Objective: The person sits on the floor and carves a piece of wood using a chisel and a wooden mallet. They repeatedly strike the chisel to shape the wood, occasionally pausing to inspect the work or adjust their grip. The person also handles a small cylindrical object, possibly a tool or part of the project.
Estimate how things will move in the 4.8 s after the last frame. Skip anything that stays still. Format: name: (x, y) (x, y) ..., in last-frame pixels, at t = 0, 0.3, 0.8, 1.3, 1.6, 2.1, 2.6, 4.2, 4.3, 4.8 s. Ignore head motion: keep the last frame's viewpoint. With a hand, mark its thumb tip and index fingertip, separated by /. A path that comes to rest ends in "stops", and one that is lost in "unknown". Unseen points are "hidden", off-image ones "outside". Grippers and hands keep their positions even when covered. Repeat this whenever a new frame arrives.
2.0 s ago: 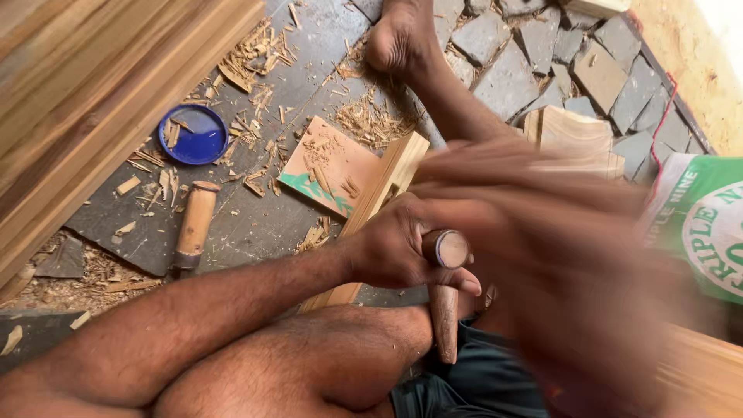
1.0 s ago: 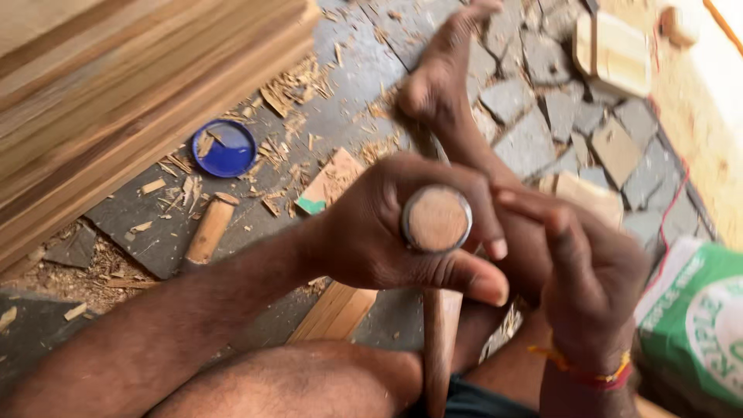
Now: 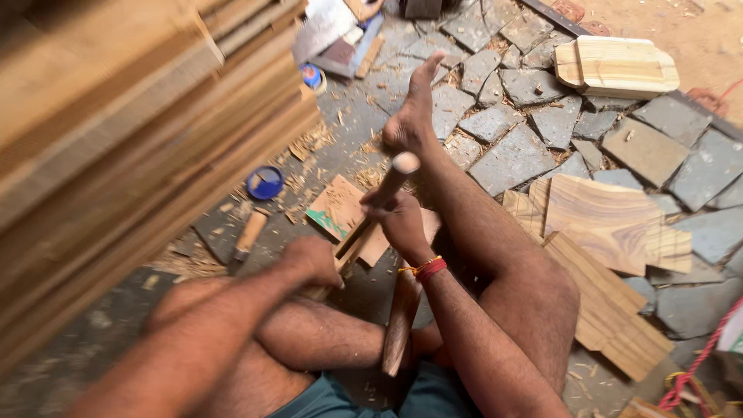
wide chisel with dark wooden handle: (385, 195) (380, 223) (351, 248) (412, 227) (444, 206) (434, 214) (438, 216) (425, 250) (441, 248) (407, 247)
wooden beam with mortise slot: (348, 253) (345, 221) (326, 221) (341, 255) (296, 221) (296, 232) (296, 224) (291, 281) stops
left hand: (340, 287)/(328, 268) (320, 271)/(315, 261) (297, 272)/(294, 267) (313, 301)/(303, 280) (292, 262)/(276, 248) (278, 282)/(261, 265) (281, 270)/(268, 251) (368, 281)/(358, 230) (392, 281)/(378, 217) (436, 236)/(425, 223)
right hand: (364, 208)/(365, 199) (368, 235)/(371, 222) (340, 260)/(338, 251) (393, 239)/(399, 226) (429, 214)/(442, 193) (418, 220)/(426, 217) (419, 224)/(428, 219) (419, 259)/(419, 235) (425, 258)/(424, 234) (517, 217)/(514, 208)

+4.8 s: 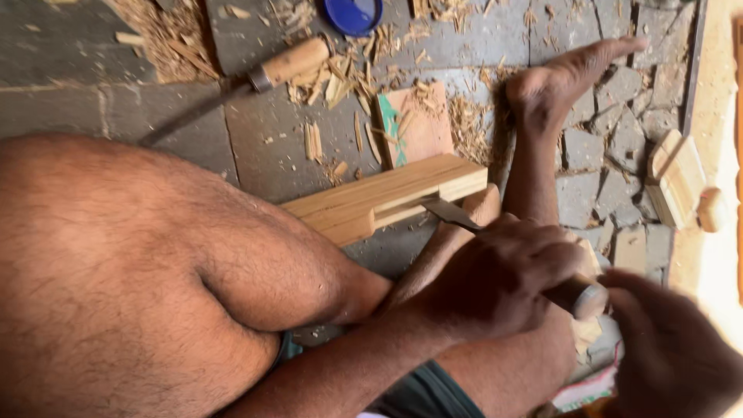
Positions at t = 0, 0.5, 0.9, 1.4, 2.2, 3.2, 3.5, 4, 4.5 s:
wide chisel with dark wooden handle: (511, 258) (515, 271) (509, 252) (508, 249) (504, 244) (461, 222) (462, 225) (432, 227) (422, 229)
left hand: (566, 282)/(566, 260) (586, 324)/(592, 286) (576, 289)/(573, 271) (576, 278)/(573, 261) (554, 266)/(551, 255) (516, 292)/(515, 261) (521, 263)/(509, 247) (518, 277)/(508, 258) (522, 294)/(511, 276)
right hand: (607, 296)/(602, 280) (524, 86)/(675, 18) (526, 91)/(635, 27) (456, 99)/(514, 14) (483, 187)/(493, 167) (467, 194)/(468, 193) (497, 216)/(482, 205) (460, 203)/(463, 198) (541, 79)/(700, 15)

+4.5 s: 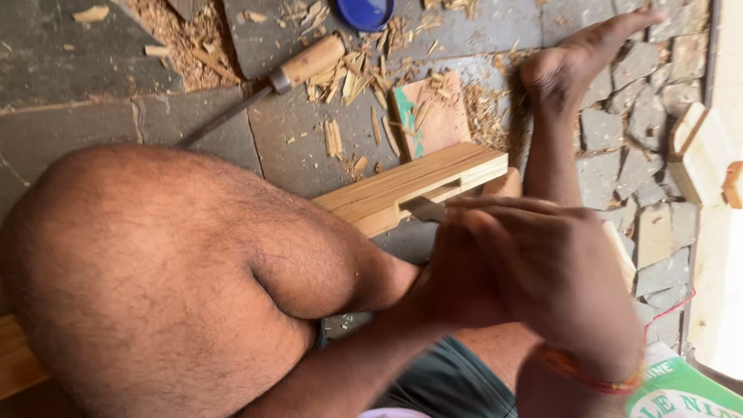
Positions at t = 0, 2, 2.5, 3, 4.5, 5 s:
wide chisel with dark wooden handle: (447, 217) (443, 217) (445, 229) (447, 234) (469, 246) (455, 224)
left hand: (552, 276)/(541, 258) (530, 258)/(520, 220) (524, 264)/(515, 225) (531, 254)/(522, 212) (517, 249)/(490, 241) (516, 251)/(511, 192)
right hand: (560, 60)/outside (487, 112)/(527, 65) (508, 227)/(481, 236) (501, 193)/(481, 212) (515, 164)/(492, 172) (461, 183)/(452, 177)

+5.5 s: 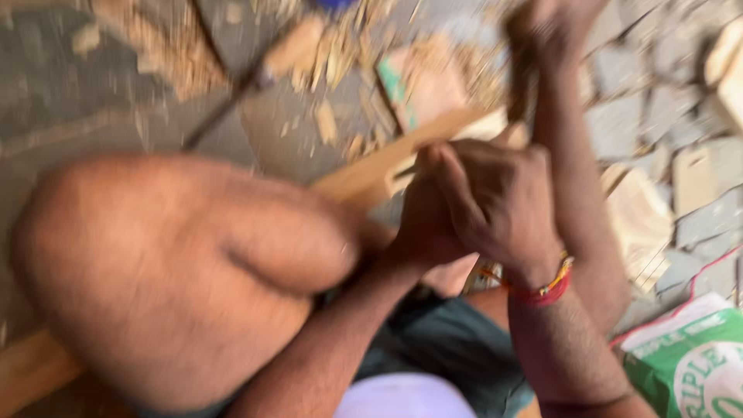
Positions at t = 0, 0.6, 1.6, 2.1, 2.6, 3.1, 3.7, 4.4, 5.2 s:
wide chisel with dark wooden handle: (430, 186) (510, 184) (565, 120) (563, 124) (523, 85) (475, 36) stops
narrow chisel with light wooden handle: (255, 79) (255, 79) (255, 79) (255, 79) outside outside (592, 242) (549, 209) (531, 189)
left hand: (516, 210)/(498, 182) (599, 245)/(599, 164) (399, 107)/(388, 122) (391, 108)/(373, 114) (335, 39)/(316, 22) (433, 15)/outside (650, 285)/(724, 246) (662, 222)/(655, 188) (626, 214)/(620, 184)
right hand: (497, 169)/(464, 161) (545, 124)/(535, 119) (542, 166)/(533, 171) (536, 170)/(516, 173) (521, 121)/(519, 117) (494, 81)/(499, 60) (502, 198)/(519, 187) (500, 136)/(497, 125) (632, 153)/(585, 175)

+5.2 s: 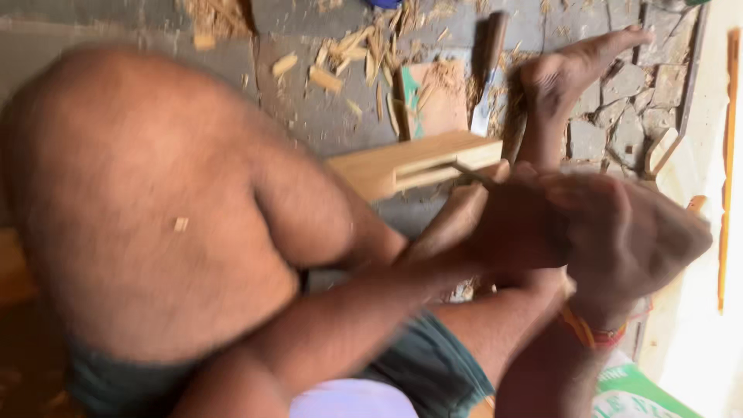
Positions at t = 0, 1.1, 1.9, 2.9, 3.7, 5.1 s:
narrow chisel with light wooden handle: (540, 209) (539, 206) (549, 215) (545, 154) (571, 156) (508, 66)
wooden beam with mortise slot: (401, 166) (401, 166) (401, 166) (379, 159) (369, 101) (407, 155)
left hand: (603, 253)/(603, 225) (599, 246)/(601, 219) (590, 262)/(606, 233) (385, 156)/(359, 124) (336, 118)/(323, 52) (347, 203)/(331, 164)
right hand: (631, 196)/(580, 210) (551, 172)/(551, 179) (542, 211)/(551, 209) (531, 205)/(533, 188) (550, 205)/(552, 193) (465, 103)/(474, 97)

